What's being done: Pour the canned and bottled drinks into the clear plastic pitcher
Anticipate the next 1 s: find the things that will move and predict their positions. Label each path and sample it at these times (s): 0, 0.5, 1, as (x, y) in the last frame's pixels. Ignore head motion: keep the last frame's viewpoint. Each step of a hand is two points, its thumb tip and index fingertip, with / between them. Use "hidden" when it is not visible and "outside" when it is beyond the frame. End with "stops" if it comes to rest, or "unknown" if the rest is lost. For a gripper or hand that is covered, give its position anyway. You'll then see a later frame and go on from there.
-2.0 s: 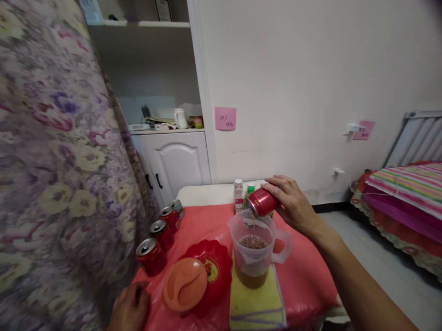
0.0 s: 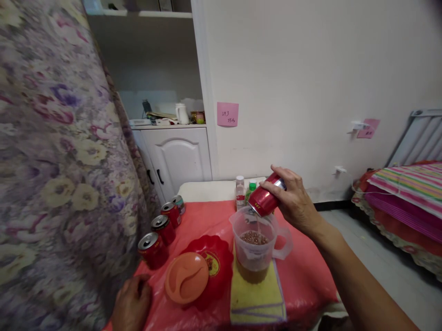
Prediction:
red cola can: (265, 196) (261, 200) (257, 204)
right hand: (276, 193)/(260, 183) (271, 196)/(254, 187) (267, 200)/(250, 192)

